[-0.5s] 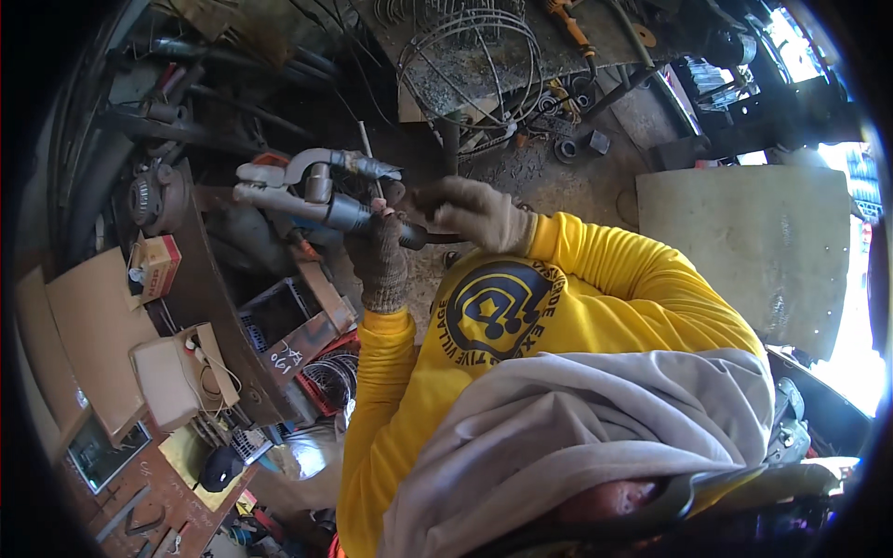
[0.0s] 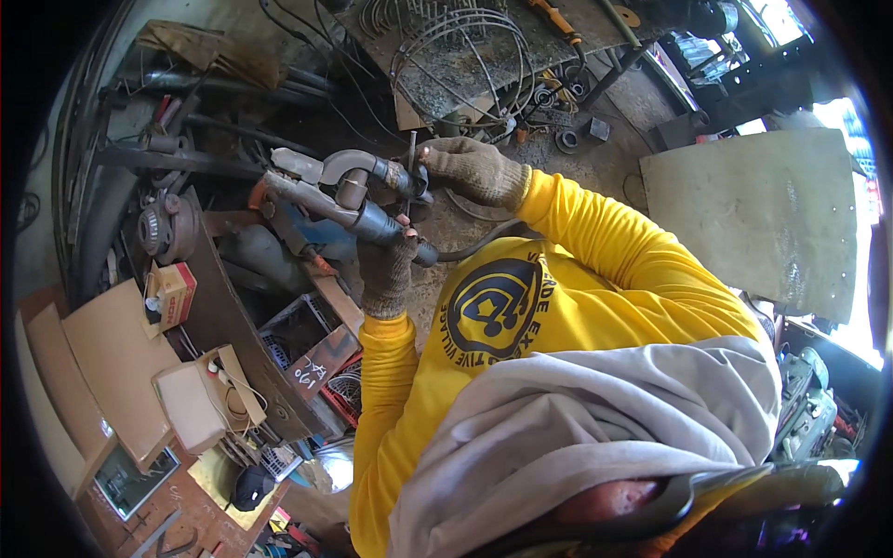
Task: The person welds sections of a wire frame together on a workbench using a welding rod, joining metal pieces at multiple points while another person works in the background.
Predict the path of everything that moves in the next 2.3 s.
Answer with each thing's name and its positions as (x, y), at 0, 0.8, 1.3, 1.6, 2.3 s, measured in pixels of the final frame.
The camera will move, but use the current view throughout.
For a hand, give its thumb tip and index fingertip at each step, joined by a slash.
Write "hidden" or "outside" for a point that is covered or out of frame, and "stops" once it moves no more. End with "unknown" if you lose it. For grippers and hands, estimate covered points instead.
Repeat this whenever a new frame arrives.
welding electrode holder with rod: (346, 204) (270, 146) (308, 104) (296, 80) (373, 90)
short curved metal wire piece: (410, 170) (472, 114) (511, 82) (499, 60) (468, 50)
left hand: (411, 232)/(395, 217) (332, 163)/(301, 152) (309, 128)/(320, 116) (305, 107)/(311, 89) (361, 104)/(386, 102)
right hand: (421, 149)/(398, 163) (528, 11)/(512, 17) (522, 92)/(527, 88) (510, 71)/(516, 59) (483, 59)/(482, 53)

